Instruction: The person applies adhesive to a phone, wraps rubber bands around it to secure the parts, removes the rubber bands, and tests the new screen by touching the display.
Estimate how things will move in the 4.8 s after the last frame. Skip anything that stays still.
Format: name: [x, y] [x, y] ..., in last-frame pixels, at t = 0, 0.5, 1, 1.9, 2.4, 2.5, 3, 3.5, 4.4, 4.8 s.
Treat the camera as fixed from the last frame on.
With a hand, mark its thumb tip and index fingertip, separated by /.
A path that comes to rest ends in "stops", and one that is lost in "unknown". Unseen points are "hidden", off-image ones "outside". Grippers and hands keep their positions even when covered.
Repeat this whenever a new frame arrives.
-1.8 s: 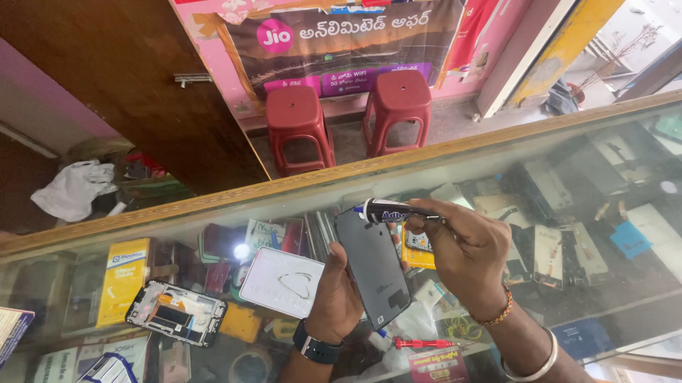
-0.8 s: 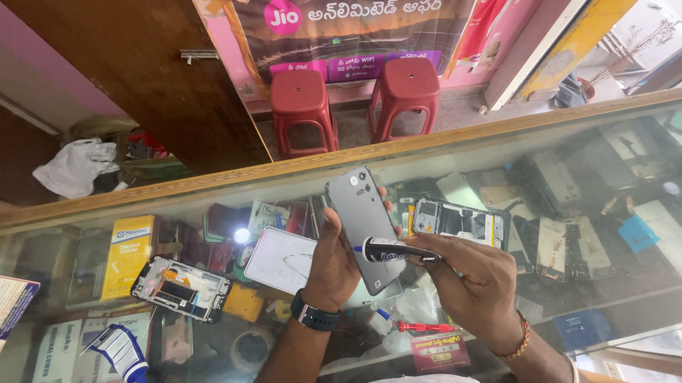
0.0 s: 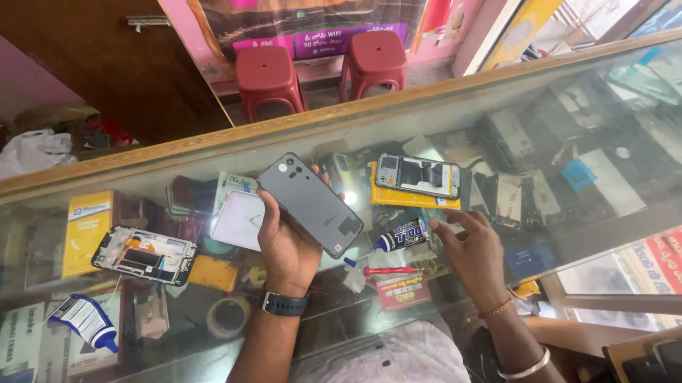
dark phone back cover: [311, 205] [391, 235] [489, 205] [516, 178] [486, 187] [491, 185] [488, 188] [504, 182] [522, 147] [520, 136]
left hand: [259, 194]/[296, 165] [335, 214]/[381, 183] [392, 196]/[387, 170] [427, 199]/[435, 153] [433, 198]/[443, 148] [429, 200]/[431, 149] [427, 197]/[436, 145] [429, 199]/[446, 150] [464, 198]/[472, 152] [472, 193]/[451, 153]
right hand: [435, 225]/[448, 216] [450, 230]/[409, 242] [526, 202]/[479, 213] [554, 172]/[515, 184] [521, 181]/[488, 195] [525, 179]/[491, 193] [522, 182]/[488, 194] [541, 177]/[505, 187] [559, 151]/[519, 159] [555, 139]/[515, 147]

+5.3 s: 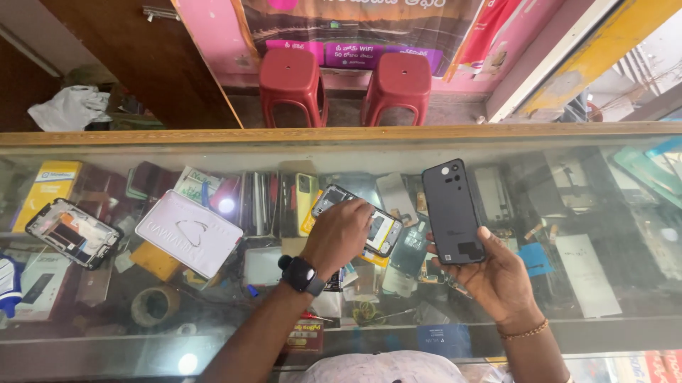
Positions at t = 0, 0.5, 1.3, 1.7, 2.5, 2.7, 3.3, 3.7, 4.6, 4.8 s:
dark phone back cover: [453, 213] [429, 227] [420, 226] [419, 225] [419, 223] [419, 224] [419, 224] [418, 224] [424, 222] [447, 213]
left hand: [369, 221]/[367, 219] [365, 213]/[364, 215] [363, 215]/[363, 212] [366, 212]/[362, 209] [356, 215]/[363, 207] [355, 216]/[362, 208] [355, 244]/[354, 221] [339, 255]/[366, 215] [348, 262]/[363, 233] [340, 253]/[340, 217]
right hand: [484, 227]/[449, 222] [458, 242]/[423, 238] [440, 242]/[413, 237] [440, 241]/[410, 236] [437, 241]/[407, 236] [438, 241]/[409, 235] [438, 241]/[409, 235] [436, 241]/[407, 236] [443, 240]/[415, 235] [466, 235]/[438, 227]

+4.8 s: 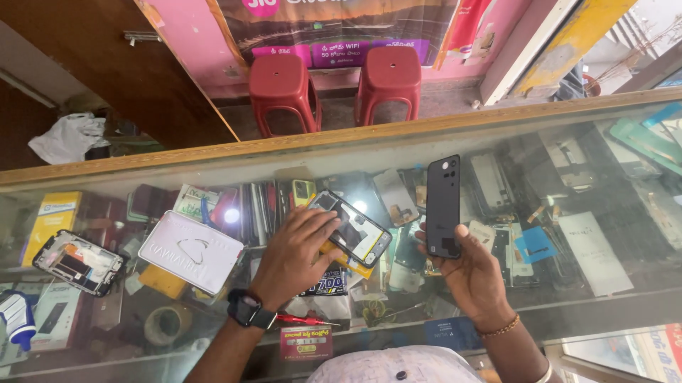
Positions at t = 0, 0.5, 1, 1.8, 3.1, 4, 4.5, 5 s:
dark phone back cover: [443, 207] [435, 206] [411, 244] [352, 232] [361, 230] [349, 217] [354, 213] [357, 210]
smartphone body: [350, 228] [352, 231] [356, 234] [353, 234] [361, 230] [349, 217] [354, 213] [357, 210]
left hand: [341, 256]/[337, 221] [360, 267]/[357, 235] [374, 294]/[375, 278] [312, 225]/[310, 213] [324, 217]/[317, 212] [329, 211]/[302, 176] [348, 225]/[296, 176] [367, 236]/[313, 179]
right hand: [464, 228]/[436, 222] [457, 226]/[430, 222] [402, 257]/[407, 226] [362, 266]/[368, 236] [372, 268]/[388, 214] [385, 255]/[380, 212] [376, 263]/[381, 219] [369, 261]/[376, 219]

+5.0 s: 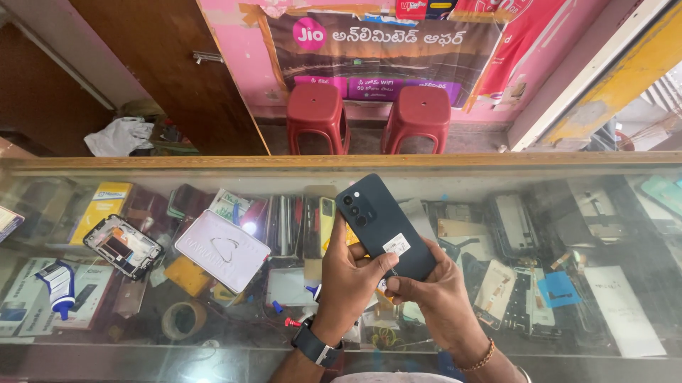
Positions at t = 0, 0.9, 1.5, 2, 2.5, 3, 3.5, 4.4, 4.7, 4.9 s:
dark phone back cover: [385, 230] [377, 236] [390, 259] [400, 263] [400, 264] [388, 256] [388, 264] [365, 234] hidden hidden
smartphone body: [385, 230] [377, 236] [390, 256] [400, 261] [400, 262] [388, 256] [388, 264] [365, 234] [379, 230] [369, 248]
left hand: [393, 255]/[347, 196] [356, 224]/[368, 228] [372, 260]/[378, 254] [378, 266]/[384, 259] [381, 264]/[383, 256] [377, 239]/[374, 250] [383, 242]/[374, 246] [350, 221]/[353, 220] [331, 234]/[325, 217] [281, 262]/[272, 242]
right hand: [392, 281]/[401, 241] [417, 269]/[402, 265] [424, 231]/[402, 222] [449, 237]/[418, 234] [439, 236]/[416, 230] [413, 203]/[402, 206] [384, 214]/[384, 217] [380, 237]/[380, 237] [393, 247]/[393, 241] [373, 267]/[375, 265]

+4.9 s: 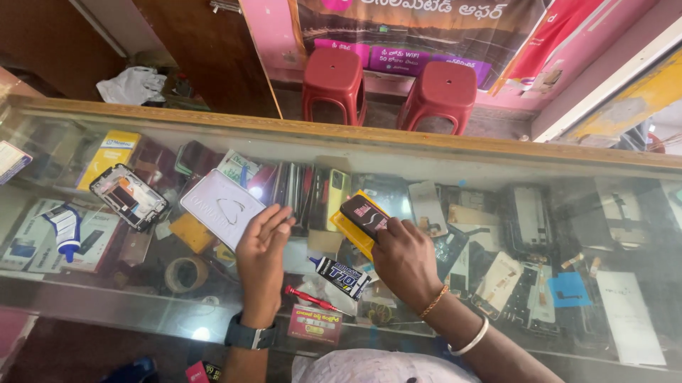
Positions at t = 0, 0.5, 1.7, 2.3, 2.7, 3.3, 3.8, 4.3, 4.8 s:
black T-7000 adhesive tube: [342, 277] [342, 277] [278, 252] [279, 251] [275, 252] [282, 254] [282, 258] [286, 270] [284, 278]
small blue tube cap: [278, 273] [278, 273] [248, 226] [239, 231] [235, 234] [236, 237] [239, 249] [241, 261] [246, 269]
left hand: [285, 227]/[277, 207] [261, 283]/[263, 265] [249, 230]/[253, 219] [228, 218]/[237, 225] [225, 220]/[233, 226] [227, 223]/[232, 229] [244, 239]/[240, 239] [241, 264]/[244, 254] [249, 262]/[252, 252]
right hand: [377, 243]/[379, 241] [365, 231]/[369, 231] [277, 260]/[278, 231] [274, 257]/[278, 224] [266, 258]/[271, 226] [269, 261]/[273, 228] [267, 266]/[269, 235] [263, 281]/[269, 260] [259, 291]/[266, 281]

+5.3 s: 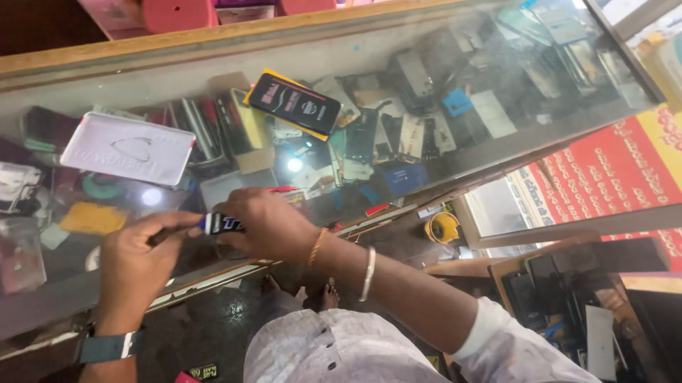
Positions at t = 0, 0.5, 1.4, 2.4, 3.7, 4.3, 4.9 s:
black T-7000 adhesive tube: [226, 223] [252, 215] stops
yellow rubber bands: hidden hidden hidden hidden hidden [414, 246] [324, 147]
left hand: [190, 235]/[192, 221] [199, 230]/[195, 213] [238, 253]/[224, 228] [262, 272]/[252, 248] [277, 254]/[269, 231] [270, 237]/[258, 214] [259, 190]/[249, 167]
right hand: [217, 244]/[210, 215] [397, 236]/[393, 229] [381, 207]/[379, 209] [359, 201]/[359, 195] [361, 198]/[361, 187] [417, 246]/[417, 250] [327, 156]/[333, 154]

